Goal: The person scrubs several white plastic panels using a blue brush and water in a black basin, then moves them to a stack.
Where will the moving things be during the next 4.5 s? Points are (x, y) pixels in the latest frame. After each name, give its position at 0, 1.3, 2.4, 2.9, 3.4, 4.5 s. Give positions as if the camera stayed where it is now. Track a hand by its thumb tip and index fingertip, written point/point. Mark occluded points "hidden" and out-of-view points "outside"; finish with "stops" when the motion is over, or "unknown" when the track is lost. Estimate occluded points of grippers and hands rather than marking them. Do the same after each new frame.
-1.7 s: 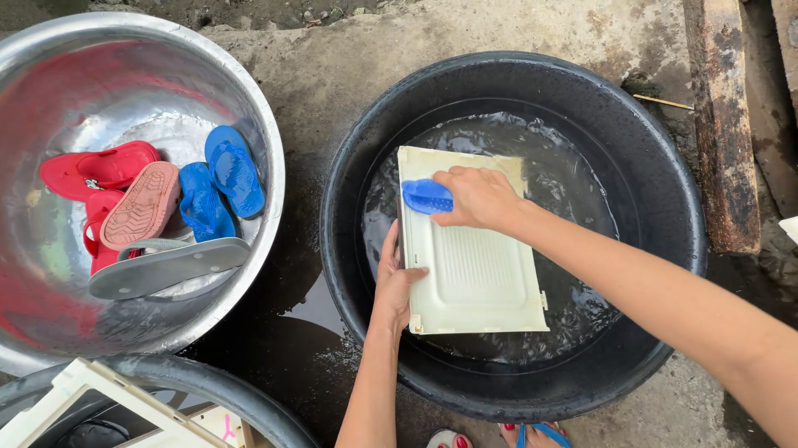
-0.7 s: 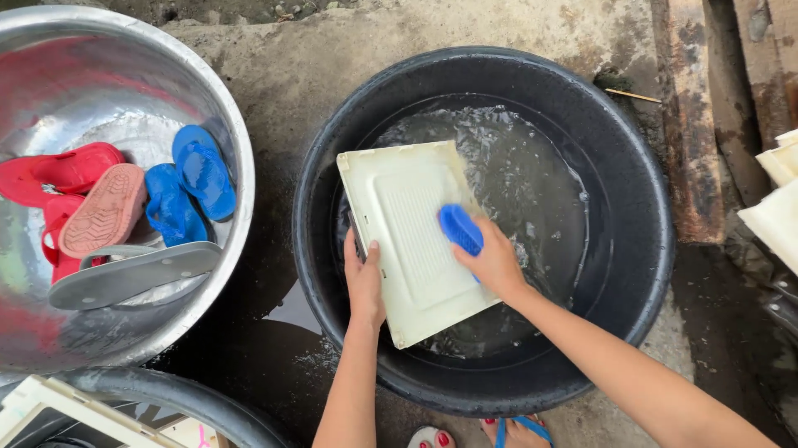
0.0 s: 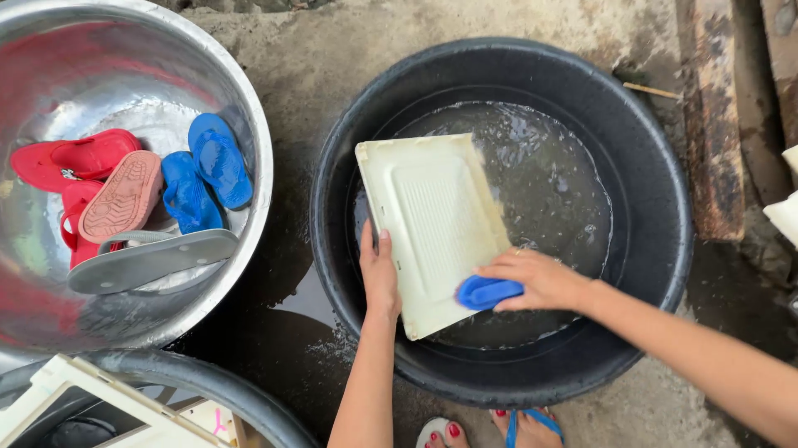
white plastic panel with brown handle: (435, 233) (453, 256) (483, 236) (495, 234) (509, 216) (492, 217)
blue scrub brush: (490, 292) (427, 248) (418, 243) (447, 252) (475, 201) (449, 245)
left hand: (387, 234)/(377, 218) (396, 247)/(397, 221) (371, 230)/(391, 211) (368, 226)/(407, 209) (408, 238)/(414, 240) (381, 224)/(424, 214)
right hand: (499, 312)/(476, 270) (434, 274)/(422, 228) (424, 268)/(418, 225) (441, 264)/(437, 241) (469, 218)/(488, 186) (441, 263)/(446, 229)

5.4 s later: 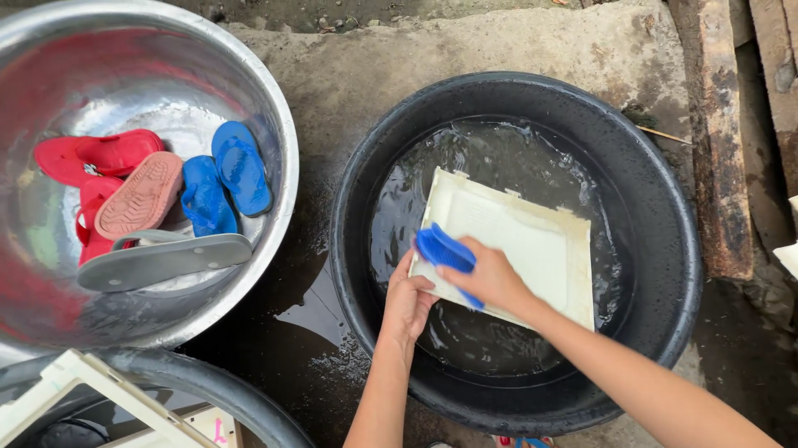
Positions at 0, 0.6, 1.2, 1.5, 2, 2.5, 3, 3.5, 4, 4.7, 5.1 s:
white plastic panel with brown handle: (505, 251) (516, 264) (501, 265) (504, 289) (485, 274) (494, 280) (495, 273) (490, 272) (484, 259) (531, 240) (524, 265)
blue scrub brush: (448, 255) (464, 226) (448, 304) (442, 250) (426, 277) (438, 254) (445, 263) (487, 195) (493, 227) (576, 272) (580, 348)
left hand: (431, 282)/(430, 240) (431, 297)/(439, 243) (374, 245)/(417, 258) (386, 243)/(416, 238) (357, 245)/(395, 228) (406, 252)/(407, 239) (417, 258)/(411, 243) (428, 299)/(421, 250) (419, 301)/(408, 251) (433, 291)/(455, 239) (418, 278)/(404, 267)
right hand: (441, 271)/(450, 247) (465, 247)/(471, 213) (461, 319)/(447, 275) (447, 273)/(446, 237) (426, 292)/(424, 259) (439, 278)/(439, 239) (449, 282)/(454, 248) (479, 214)/(493, 193) (484, 245)/(500, 213) (586, 238)/(570, 245) (590, 372)/(580, 327)

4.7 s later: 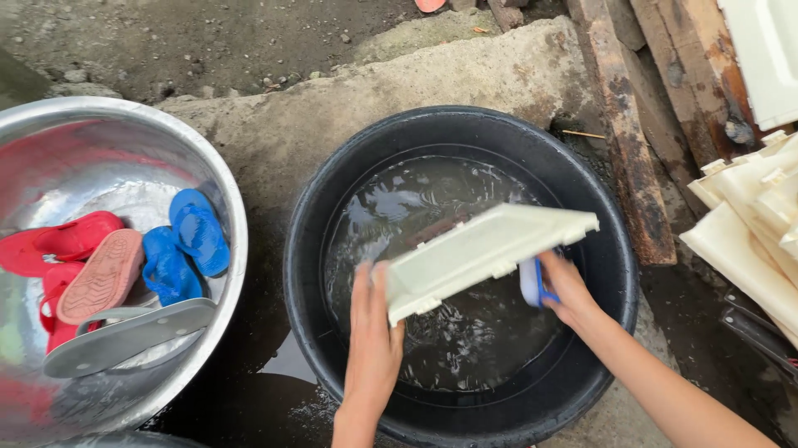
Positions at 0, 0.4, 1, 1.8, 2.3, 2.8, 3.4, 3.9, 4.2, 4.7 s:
white plastic panel with brown handle: (480, 258) (479, 282) (415, 279) (413, 290) (409, 283) (409, 292) (412, 289) (409, 281) (405, 281) (404, 271)
blue scrub brush: (534, 280) (538, 356) (466, 245) (463, 252) (416, 272) (460, 234) (373, 265) (381, 287) (436, 324) (446, 340)
left hand: (388, 322)/(398, 270) (379, 309)/(369, 298) (376, 299)/(361, 295) (350, 304)/(363, 293) (345, 303)/(359, 291) (350, 310)/(363, 300) (372, 327)/(355, 292) (361, 304)/(356, 284) (350, 303)/(354, 288) (353, 299)/(360, 288)
right hand: (536, 246)/(526, 254) (547, 379)/(538, 334) (465, 268)/(475, 240) (454, 271)/(474, 247) (416, 286)/(432, 254) (447, 251)/(468, 236) (375, 281)/(378, 247) (381, 307)/(387, 271) (448, 330)/(450, 293) (447, 372)/(433, 323)

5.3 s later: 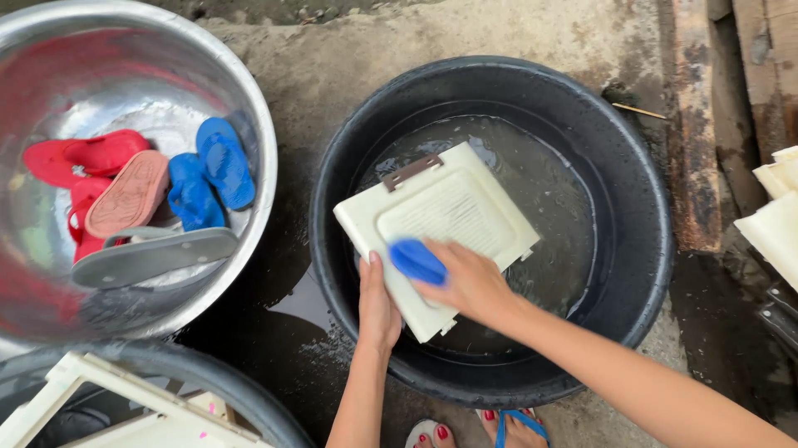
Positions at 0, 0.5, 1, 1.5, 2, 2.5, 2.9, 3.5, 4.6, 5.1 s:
white plastic panel with brown handle: (436, 236) (438, 235) (451, 219) (425, 206) (439, 193) (439, 240) (430, 240) (437, 227) (482, 258) (481, 231)
blue scrub brush: (419, 263) (424, 207) (467, 56) (571, 202) (383, 199) (457, 119) (389, 163) (379, 210) (523, 119) (559, 71)
left hand: (371, 254)/(385, 239) (393, 258)/(388, 241) (411, 265)/(404, 252) (391, 263)/(367, 248) (388, 249)/(376, 222) (395, 275)/(377, 243) (389, 279)/(367, 249) (391, 279)/(371, 248) (483, 310)/(468, 230) (473, 278)/(465, 208)
right hand: (420, 286)/(427, 243) (433, 220)/(439, 188) (459, 68)/(476, 38) (551, 208)/(588, 198) (395, 237)/(402, 174) (431, 152)/(451, 109) (388, 196)/(399, 152) (386, 233)/(393, 181) (542, 120)/(519, 99) (574, 78)/(536, 48)

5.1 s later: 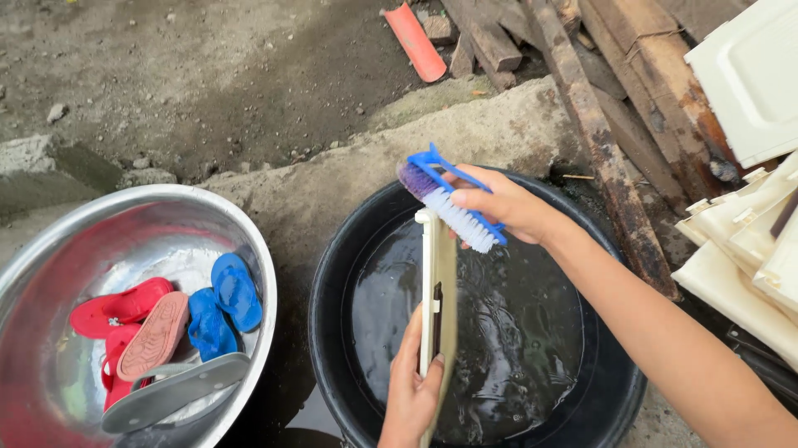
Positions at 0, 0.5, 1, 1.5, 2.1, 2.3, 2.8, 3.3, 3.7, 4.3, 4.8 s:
white plastic panel with brown handle: (436, 317) (421, 291) (414, 295) (401, 310) (367, 320) (368, 322) (361, 325) (370, 331) (373, 329) (375, 284) (390, 278)
blue scrub brush: (451, 199) (416, 259) (429, 235) (412, 215) (495, 278) (475, 289) (351, 366) (337, 298) (326, 269) (514, 273) (393, 263)
left hand: (438, 359)/(420, 300) (423, 333)/(421, 324) (406, 342)/(403, 330) (390, 359)/(378, 345) (327, 345)/(300, 313) (303, 337)/(306, 314) (282, 341)/(298, 315) (341, 364)/(312, 324) (345, 363)/(312, 325) (361, 353)/(327, 328) (373, 322)/(369, 303)
right hand: (456, 205)/(438, 185) (425, 295)/(422, 249) (414, 274)/(422, 232) (407, 223)/(417, 195) (483, 285)/(502, 281) (466, 292)/(476, 284) (363, 389)/(343, 346) (339, 319)/(339, 284) (331, 289)/(331, 262) (502, 280)/(518, 271) (392, 289)/(396, 253)

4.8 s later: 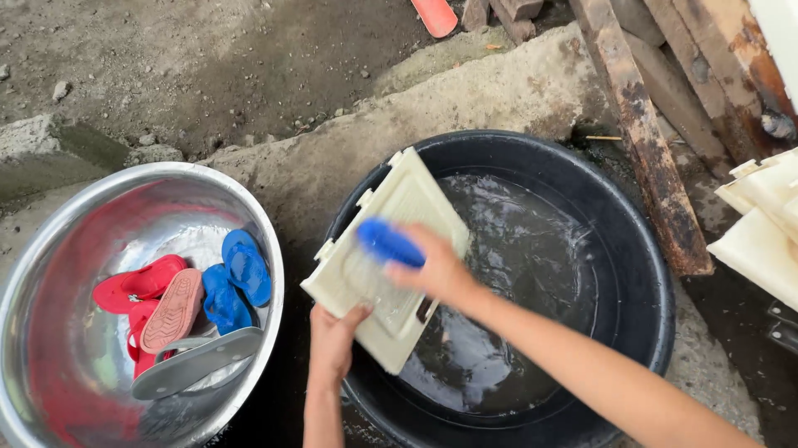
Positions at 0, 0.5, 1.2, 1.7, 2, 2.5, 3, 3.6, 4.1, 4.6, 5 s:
white plastic panel with brown handle: (390, 259) (405, 268) (412, 252) (412, 265) (409, 275) (419, 300) (403, 307) (413, 316) (415, 315) (416, 316) (418, 322)
blue scrub brush: (391, 244) (382, 240) (378, 326) (382, 319) (407, 246) (425, 225) (520, 250) (460, 300) (464, 294) (491, 286) (476, 291)
left hand: (374, 306)/(369, 286) (379, 325)/(364, 299) (395, 333)/(393, 321) (393, 351)/(392, 334) (384, 331)/(380, 296) (414, 309)/(403, 274) (375, 322)/(359, 297) (389, 326)/(369, 303) (389, 328)/(373, 305) (394, 330)/(378, 309) (394, 333)/(379, 313)
right hand: (391, 272)/(394, 233) (383, 266)/(390, 218) (378, 362)/(378, 313) (386, 345)/(383, 291) (410, 277)/(412, 232) (433, 256)/(425, 212) (506, 256)/(531, 241) (458, 322)/(472, 288) (468, 313)/(469, 266) (480, 289)/(490, 264) (468, 299)/(477, 273)

